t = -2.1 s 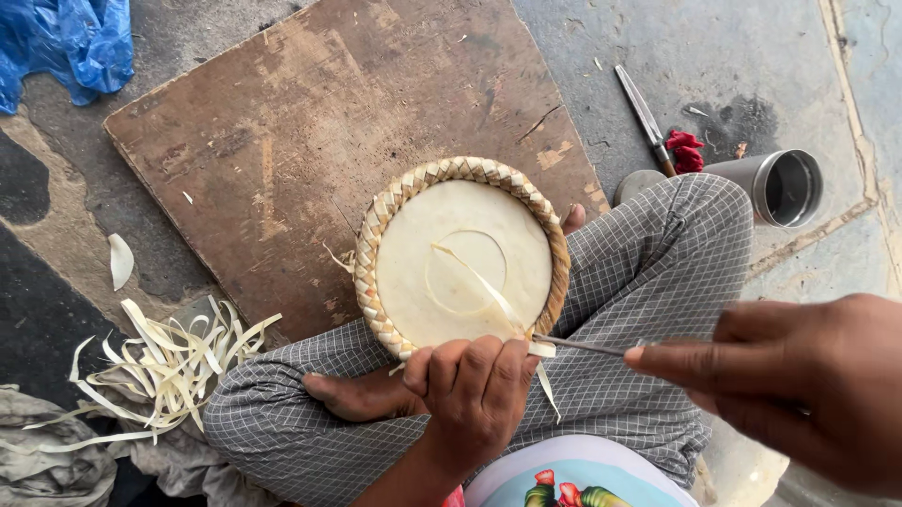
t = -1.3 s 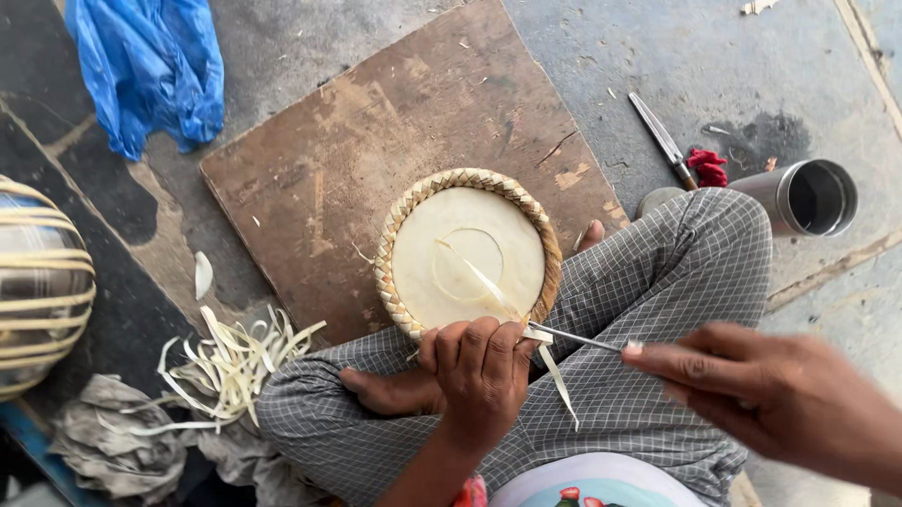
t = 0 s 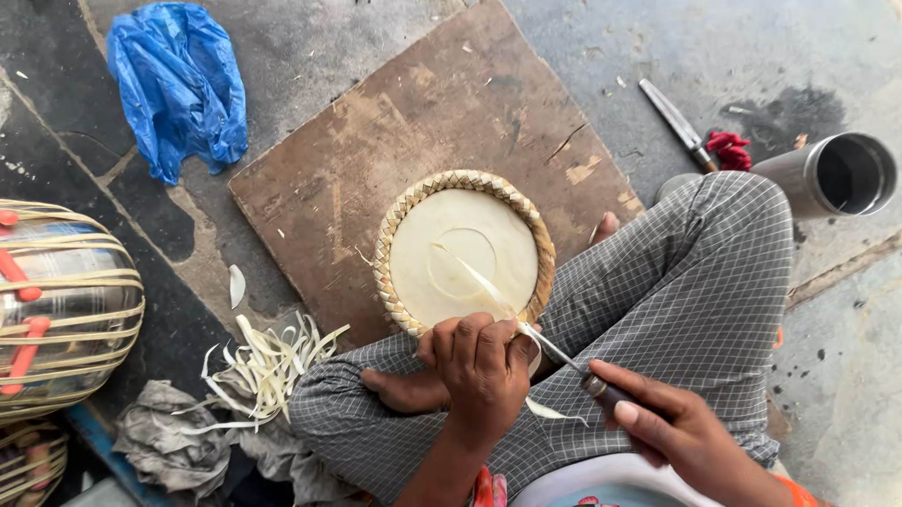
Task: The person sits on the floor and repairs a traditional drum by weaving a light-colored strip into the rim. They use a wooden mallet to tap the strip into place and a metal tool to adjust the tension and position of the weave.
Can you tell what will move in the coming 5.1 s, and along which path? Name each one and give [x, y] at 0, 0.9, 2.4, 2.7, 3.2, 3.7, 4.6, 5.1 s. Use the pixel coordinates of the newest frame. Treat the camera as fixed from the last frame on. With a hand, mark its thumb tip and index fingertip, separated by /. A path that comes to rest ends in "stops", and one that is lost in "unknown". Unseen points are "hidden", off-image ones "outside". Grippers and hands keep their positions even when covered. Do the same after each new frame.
small wooden drum with braided rim: [465, 259] [458, 268] [457, 280] [443, 282] [438, 269] [432, 275] [504, 273] [449, 274]
metal awl with wooden handle: [592, 383] [585, 391] [596, 403] [561, 381] [559, 361] [559, 371] [635, 393] [623, 407]
pale rawhide weaving strip: [502, 304] [499, 313] [519, 339] [497, 354] [491, 331] [494, 337] [563, 366] [529, 348]
left hand: [526, 328]/[513, 325] [511, 330]/[506, 332] [520, 330]/[508, 340] [476, 325]/[459, 336] [472, 316]/[460, 328] [489, 322]/[474, 332] [543, 360]/[543, 353] [495, 360]/[485, 342]
right hand: [617, 412]/[597, 361] [612, 377]/[563, 358] [562, 346]/[536, 310] [558, 411]/[541, 339] [558, 388]/[530, 343] [557, 386]/[528, 355] [640, 414]/[627, 400] [633, 414]/[619, 379]

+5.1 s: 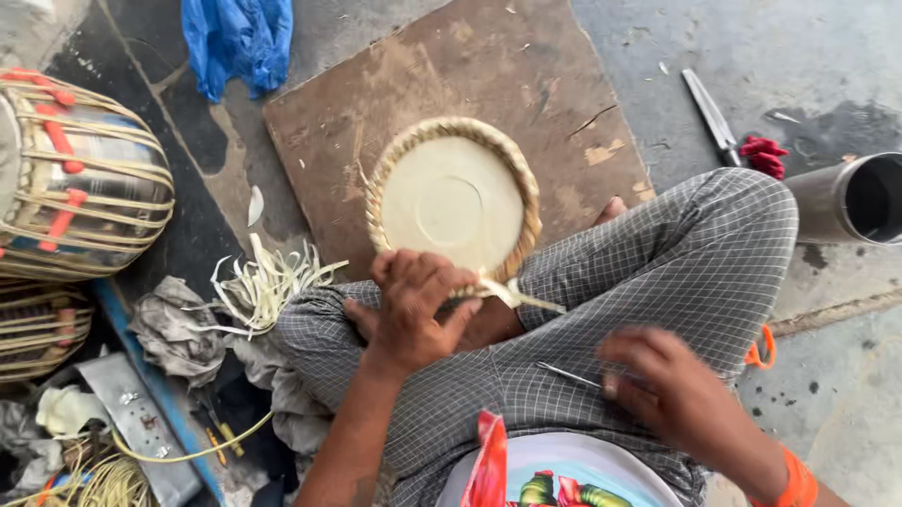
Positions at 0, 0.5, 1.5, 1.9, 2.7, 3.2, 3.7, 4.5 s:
small wooden drum with braided rim: [452, 206] [475, 221] [485, 233] [487, 235] [456, 211] [445, 210] [457, 219] [445, 176]
metal awl with wooden handle: [599, 383] [553, 365] [553, 365] [553, 365] [553, 365] hidden hidden [568, 242]
pale rawhide weaving strip: [513, 294] [518, 328] [531, 344] [516, 341] [497, 137] [447, 177] [425, 129] [400, 55]
left hand: [478, 300]/[471, 278] [504, 330]/[511, 316] [494, 333]/[491, 327] [500, 332]/[502, 319] [492, 277]/[474, 275] [475, 264]/[455, 274] [447, 171]/[427, 182] [435, 125]/[413, 100]
right hand: [606, 391]/[602, 356] [532, 342]/[525, 336] [566, 362]/[564, 387] [523, 358]/[519, 342] [670, 195]/[622, 168] [531, 162]/[519, 173] [587, 312]/[585, 291] [592, 252]/[589, 209]

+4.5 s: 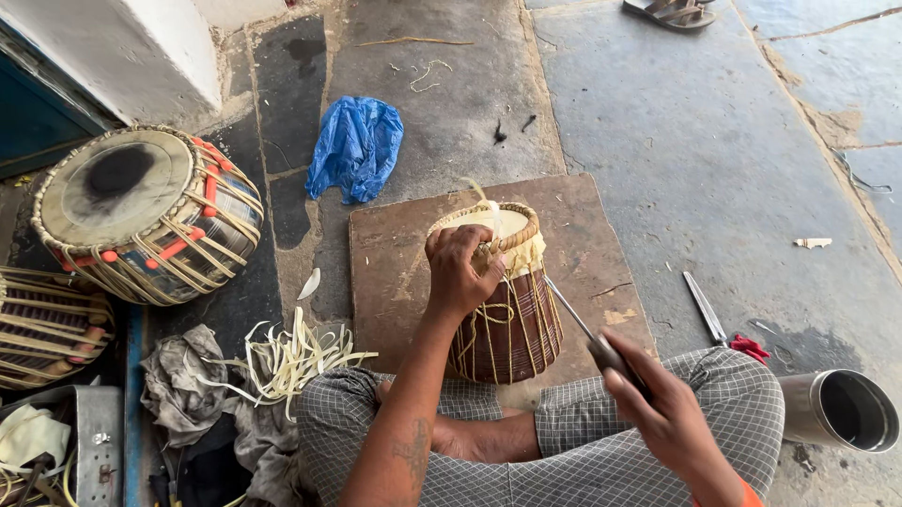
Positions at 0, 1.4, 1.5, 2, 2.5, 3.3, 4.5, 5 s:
small wooden drum with braided rim: [499, 296] [487, 279] [487, 278] [488, 278] [487, 277] [488, 273] [504, 326] [507, 332]
metal awl with wooden handle: [603, 352] [550, 290] [546, 288] [544, 287] [534, 297] [525, 317] [554, 416] [554, 416]
pale rawhide weaving strip: [488, 208] [483, 195] [485, 190] [491, 199] [493, 202] [500, 213] [520, 285] [510, 366]
left hand: [500, 257]/[487, 238] [531, 262]/[488, 241] [531, 264]/[488, 241] [524, 265]/[486, 245] [519, 260]/[488, 244] [518, 261]/[493, 248] [524, 339]/[516, 335] [522, 343]/[520, 340]
right hand: [614, 377]/[609, 344] [562, 321]/[563, 282] [565, 322]/[564, 282] [577, 317]/[568, 286] [559, 306]/[556, 293] [556, 335]/[532, 333] [593, 314]/[545, 320] [563, 367]/[540, 364]

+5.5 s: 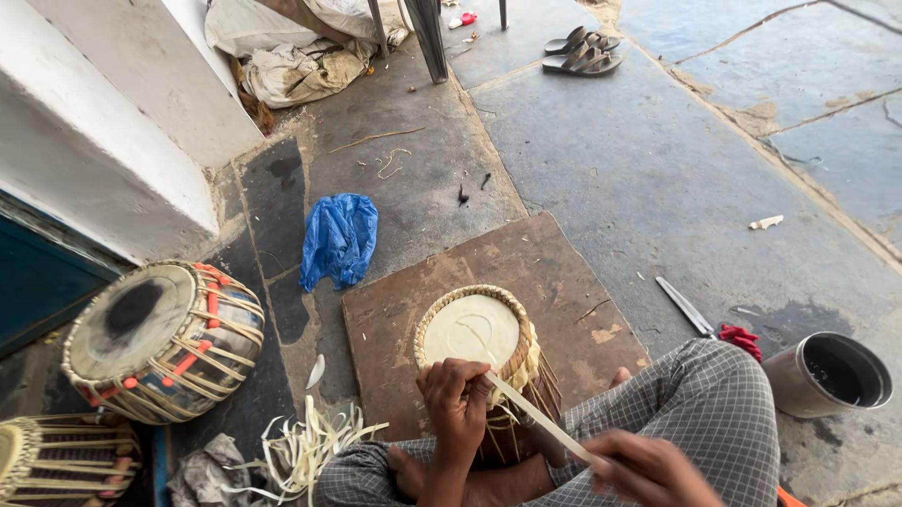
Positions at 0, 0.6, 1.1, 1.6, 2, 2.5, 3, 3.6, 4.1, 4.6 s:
small wooden drum with braided rim: [482, 363] [481, 353] [469, 347] [467, 347] [468, 345] [466, 345] [465, 343] [463, 344] [456, 332] [462, 312]
metal awl with wooden handle: [547, 442] [547, 442] [547, 442] [547, 442] [547, 442] [547, 442] [547, 442] [547, 442] [505, 380] [478, 305]
pale rawhide weaving strip: [536, 415] [475, 352] [446, 363] [443, 353] [443, 358] [457, 360] [465, 349] [465, 349] [441, 304] [428, 252]
left hand: [490, 371]/[487, 368] [499, 376]/[485, 358] [492, 363]/[489, 351] [479, 365]/[473, 359] [480, 367]/[473, 362] [483, 365]/[477, 360] [483, 364]/[477, 359] [489, 364]/[476, 362] [465, 318]/[452, 318] [452, 272]/[444, 265]
right hand: [590, 456]/[575, 452] [499, 355]/[496, 345] [494, 362]/[494, 319] [527, 356]/[523, 331] [517, 368]/[510, 355] [519, 351]/[508, 331] [502, 358]/[496, 346] [497, 360]/[503, 351] [501, 380]/[486, 356] [482, 346]/[476, 313]

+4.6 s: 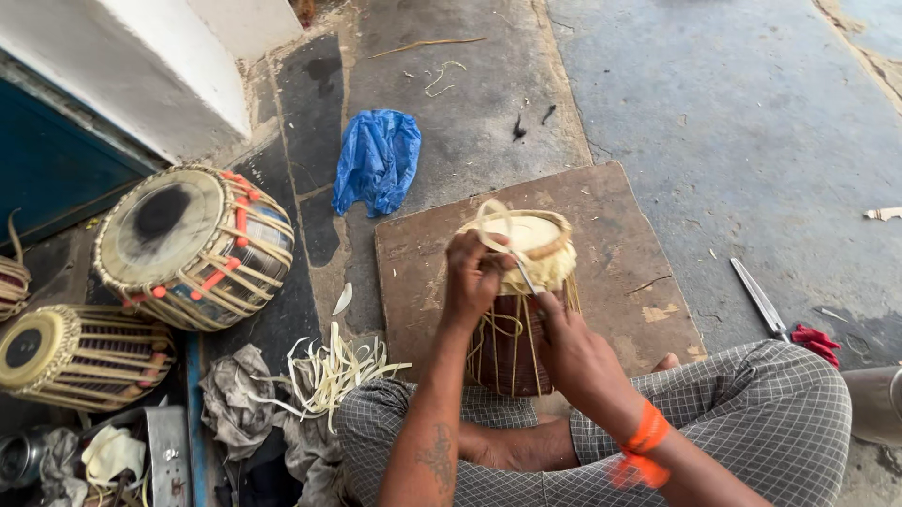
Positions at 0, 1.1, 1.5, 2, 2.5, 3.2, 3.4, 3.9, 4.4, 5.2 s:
small wooden drum with braided rim: [519, 299] [544, 320] [554, 332] [546, 339] [545, 344] [538, 345] [543, 347] [554, 334] [545, 332] [544, 336]
metal awl with wooden handle: [540, 296] outside outside outside outside outside outside [724, 365] [607, 262] [504, 259]
pale rawhide weaving strip: [490, 225] [519, 264] [599, 353] [601, 385] [594, 364] [598, 374] [609, 403] [600, 420] [558, 411] [565, 402]
left hand: [514, 253]/[506, 242] [516, 281]/[518, 271] [562, 336]/[552, 314] [558, 348]/[548, 331] [562, 351]/[554, 338] [569, 345]/[555, 341] [562, 345]/[549, 352] [581, 401]/[573, 402] [571, 408]/[570, 395] [585, 409]/[574, 396]
right hand: [535, 338]/[532, 300] outside [581, 364]/[587, 342] [643, 444]/[652, 437] [565, 365]/[582, 354] [601, 427]/[608, 388] outside [751, 396]/[715, 362] [671, 250]/[643, 227] [537, 255]/[533, 261]

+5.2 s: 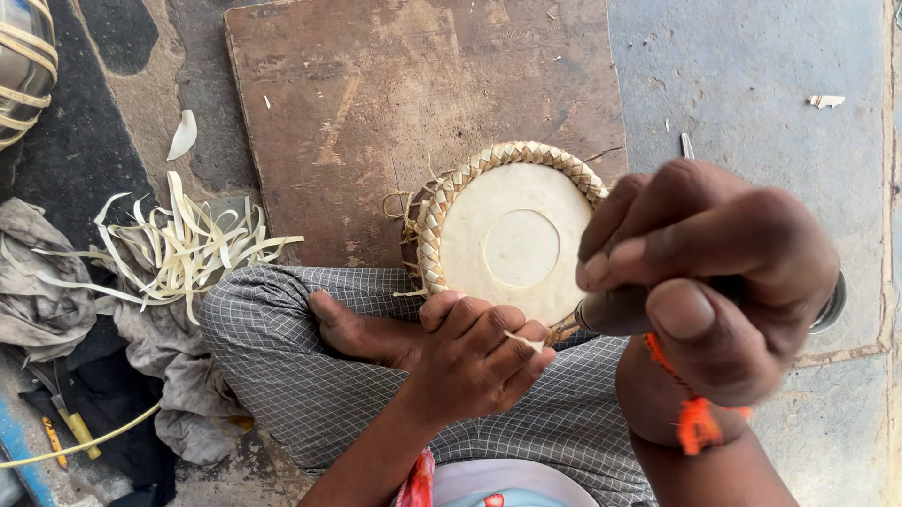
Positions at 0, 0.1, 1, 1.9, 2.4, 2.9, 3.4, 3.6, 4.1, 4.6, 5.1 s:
small wooden drum with braided rim: [507, 242] [497, 238] [469, 203] [492, 271] [526, 253] [521, 248] [515, 246] [519, 243] [494, 176] [483, 143] [491, 137]
metal awl with wooden handle: [613, 310] [593, 301] hidden [625, 357] [886, 422] [791, 336] [722, 232] [796, 250] outside [643, 259] [584, 234]
pale rawhide weaving strip: [526, 341] [540, 354] [554, 387] [546, 365] [542, 354] [552, 369] [558, 390] [562, 393] [546, 223] [515, 173] [488, 182]
left hand: [550, 354]/[539, 336] [548, 355]/[536, 339] [538, 359]/[544, 348] [548, 355]/[547, 341] [558, 366]/[542, 344] [555, 365]/[543, 349] [549, 372]/[543, 348] [551, 366]/[541, 342] [524, 202]/[469, 147] [457, 114]/[418, 91] [477, 113]/[461, 76]
right hand: [714, 317]/[623, 248] [663, 293]/[598, 281] [467, 275]/[478, 263] [499, 212]/[472, 211] outside/[877, 230] [829, 241]/[782, 192] [804, 164]/[758, 126] [832, 216]/[813, 163] [738, 286]/[760, 249] [629, 299]/[628, 228] [559, 264]/[581, 211]

